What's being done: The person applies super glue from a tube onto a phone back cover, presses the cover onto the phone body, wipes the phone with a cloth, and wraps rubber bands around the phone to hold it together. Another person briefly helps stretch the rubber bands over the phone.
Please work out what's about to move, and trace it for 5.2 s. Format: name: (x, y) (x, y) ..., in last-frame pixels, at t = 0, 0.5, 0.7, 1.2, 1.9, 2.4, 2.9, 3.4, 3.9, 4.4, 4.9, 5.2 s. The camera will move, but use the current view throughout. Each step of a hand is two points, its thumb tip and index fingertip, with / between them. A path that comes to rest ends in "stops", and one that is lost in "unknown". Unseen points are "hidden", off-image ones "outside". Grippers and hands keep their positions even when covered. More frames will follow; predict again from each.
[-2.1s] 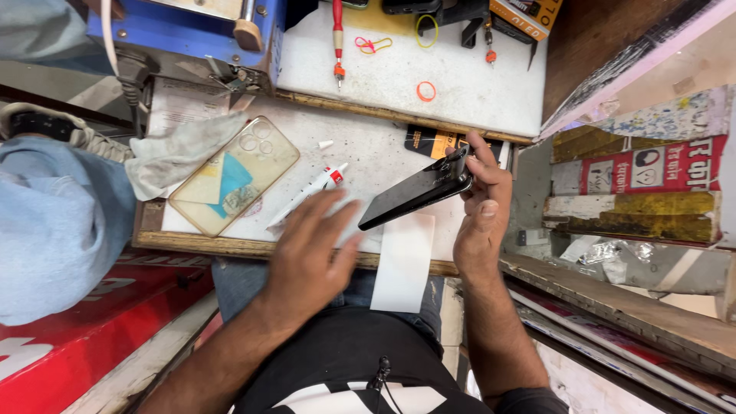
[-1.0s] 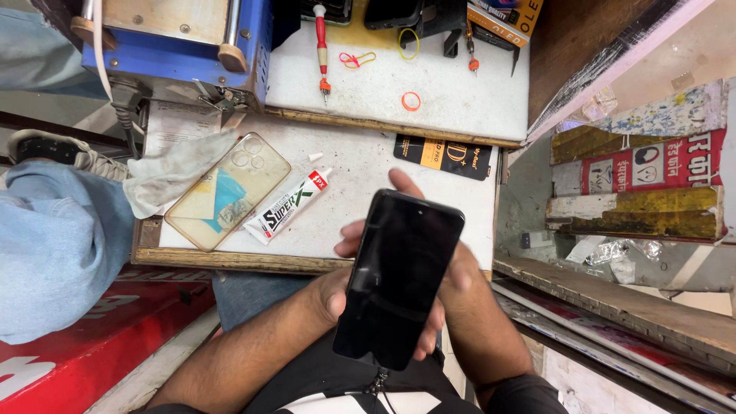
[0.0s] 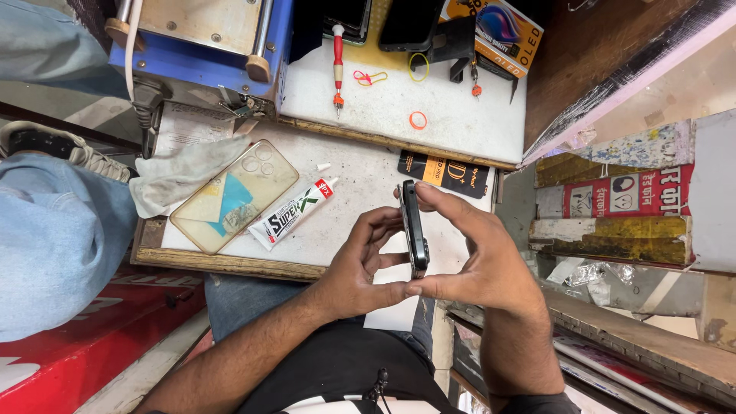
black smartphone: (414, 230) (402, 236) (402, 235) (402, 228) (460, 199) (460, 196) (483, 209) (485, 209) (481, 208) stops
white Super X glue tube: (292, 213) (292, 213) (292, 213) (292, 213) (300, 203) (274, 253) (287, 316) (339, 306) (348, 295) (349, 295) (341, 288) (342, 288)
left hand: (414, 291)/(400, 212) (391, 286)/(344, 178) (395, 282)/(349, 178) (411, 257)/(356, 151) (296, 235)/(275, 205) (276, 273)/(262, 239) (289, 345)/(282, 282) (330, 330)/(320, 285) (341, 316)/(331, 274) (340, 316)/(334, 277) (335, 309)/(328, 270) (336, 307)/(329, 268)
right hand: (416, 296)/(423, 189) (405, 294)/(408, 201) (404, 294)/(407, 202) (412, 278)/(411, 185) (509, 196)/(454, 157) (516, 190)/(450, 154) (534, 221)/(488, 162) (535, 223)/(489, 162) (531, 220)/(487, 156) (528, 220)/(479, 157) stops

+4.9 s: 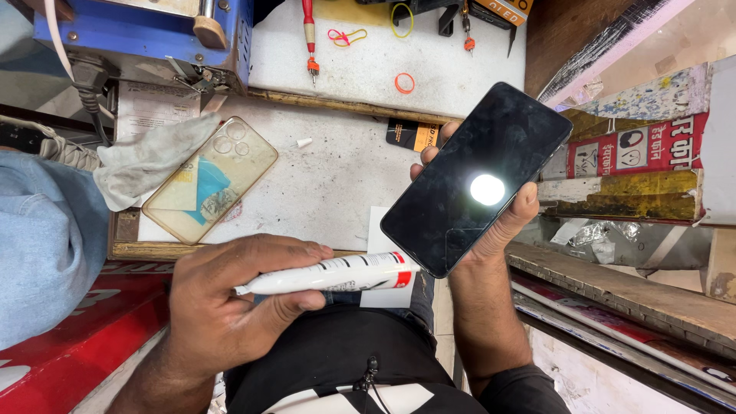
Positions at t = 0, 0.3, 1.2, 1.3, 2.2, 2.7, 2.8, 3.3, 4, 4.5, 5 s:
black smartphone: (476, 179) (476, 179) (478, 179) (478, 179) (478, 183) (482, 182) (483, 182) (484, 183) (511, 193) (534, 198) (517, 198)
white Super X glue tube: (328, 275) (327, 275) (319, 263) (315, 261) (316, 266) (307, 264) (308, 262) (293, 250) (319, 203) (321, 183) (321, 183)
black sheet with orange print on one side: (412, 136) (412, 136) (412, 136) (412, 136) (412, 136) (412, 136) (412, 136) (412, 136) (412, 136) (446, 144) (440, 106)
left hand: (323, 296)/(313, 255) (324, 294)/(314, 254) (314, 282)/(302, 245) (311, 280)/(300, 244) (318, 282)/(307, 249) (307, 282)/(296, 245) (308, 280)/(297, 243) (296, 265)/(283, 233) (316, 192)/(315, 185) (406, 142)/(407, 126) (368, 137)/(365, 125)
right hand: (532, 187)/(474, 126) (532, 187)/(475, 125) (530, 190)/(479, 127) (529, 191)/(478, 129) (535, 197)/(476, 130) (539, 194)/(479, 129) (536, 195)/(480, 130) (539, 199)/(485, 128) (565, 208)/(514, 150) (594, 218)/(539, 157) (576, 211)/(519, 153)

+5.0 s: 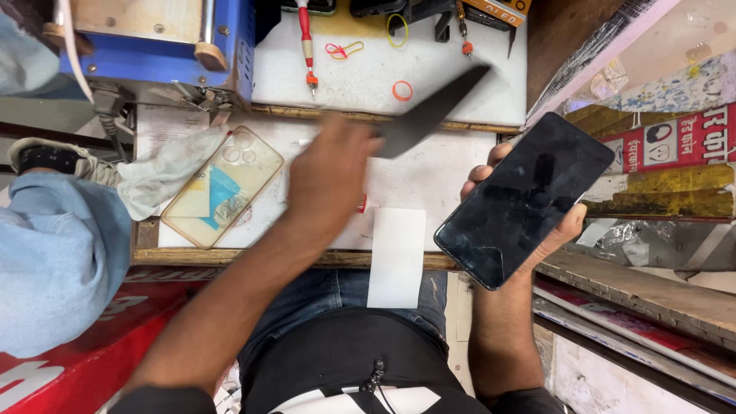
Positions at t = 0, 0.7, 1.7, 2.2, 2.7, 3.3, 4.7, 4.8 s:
black smartphone: (524, 200) (482, 193) (480, 191) (482, 191) (481, 192) (479, 193) (473, 206) (447, 205)
black sheet with orange print on one side: (428, 113) (431, 265) (462, 318) (462, 326) (465, 343) (471, 347) (457, 153) (457, 153)
left hand: (372, 144)/(369, 133) (364, 234)/(368, 226) (377, 239)/(382, 228) (375, 239)/(383, 231) (375, 243)/(389, 234) (401, 257)/(412, 248) (409, 238)/(401, 194) (391, 235)/(381, 189)
right hand: (586, 211)/(525, 154) (545, 194)/(477, 145) (539, 189)/(472, 147) (542, 190)/(476, 140) (541, 190)/(475, 143) (536, 191)/(471, 141) (586, 249)/(520, 158) (578, 213)/(517, 156)

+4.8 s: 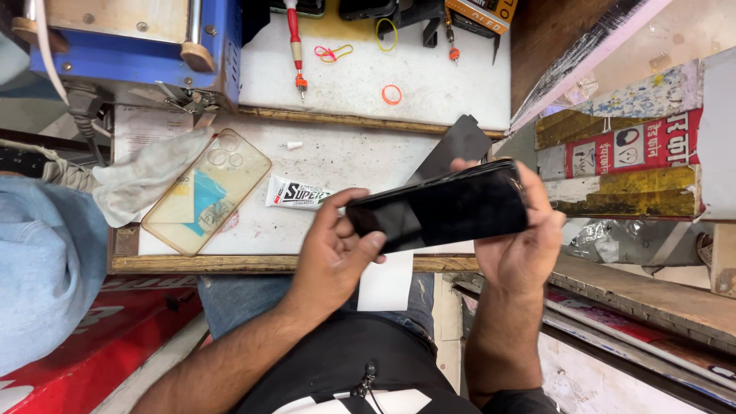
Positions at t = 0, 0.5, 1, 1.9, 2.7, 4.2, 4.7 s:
black smartphone: (437, 208) (391, 221) (409, 218) (359, 188) stops
white Super X glue tube: (308, 194) (308, 194) (329, 200) (431, 217) (400, 234) (497, 73) outside
small white glue cap: (293, 145) (293, 145) (293, 145) hidden (388, 209) hidden outside
left hand: (380, 238)/(369, 192) (347, 251)/(339, 214) (322, 211)/(326, 182) (312, 169)/(308, 146) (388, 219)/(392, 201) (316, 212)/(322, 205) (338, 242)/(359, 205)
right hand: (561, 214)/(502, 159) (459, 207)/(451, 185) (457, 192)/(452, 172) (419, 199)/(422, 198) (366, 241)/(371, 215) (482, 72)/(491, 57) (371, 256)/(355, 256)

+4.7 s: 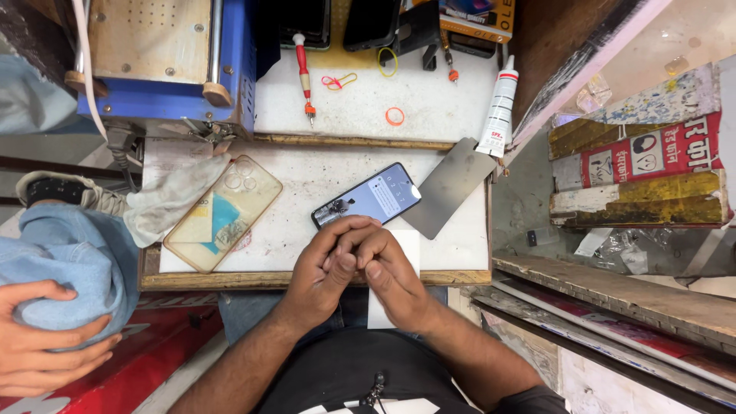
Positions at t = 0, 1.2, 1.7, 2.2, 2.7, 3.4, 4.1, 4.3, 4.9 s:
black smartphone: (367, 200) (367, 200) (367, 200) (367, 200) (367, 200) (373, 211) (330, 203) stops
pink cardboard box: hidden hidden (461, 131) (458, 95) (492, 83) (497, 86) (487, 83) (488, 88) (495, 71)
left hand: (347, 257)/(367, 221) (334, 256)/(340, 250) (330, 240)/(330, 228) (331, 248)/(332, 236) (328, 243)/(329, 232) (370, 222)/(357, 202) (318, 207)/(320, 191) stops

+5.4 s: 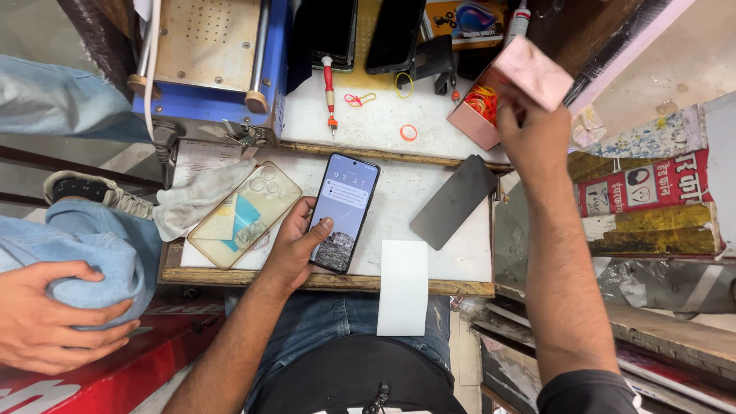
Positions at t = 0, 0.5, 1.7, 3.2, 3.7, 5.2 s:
black smartphone: (342, 213) (341, 212) (305, 229) (331, 203) (309, 174) (369, 291)
bunch of colorful rubber bands: (484, 103) (484, 106) (378, 196) stops
pink rubber band: hidden hidden (407, 196) (345, 208) (324, 204) (374, 300)
left hand: (334, 212)/(334, 201) (334, 211)/(334, 199) (306, 225)/(304, 203) (336, 191)/(330, 171) (289, 166)/(280, 143) (367, 288)/(369, 257)
right hand: (508, 104)/(507, 94) (505, 97)/(506, 92) (387, 242)/(384, 233) (380, 317)/(370, 287) (451, 274)/(437, 272) (448, 261)/(428, 257)

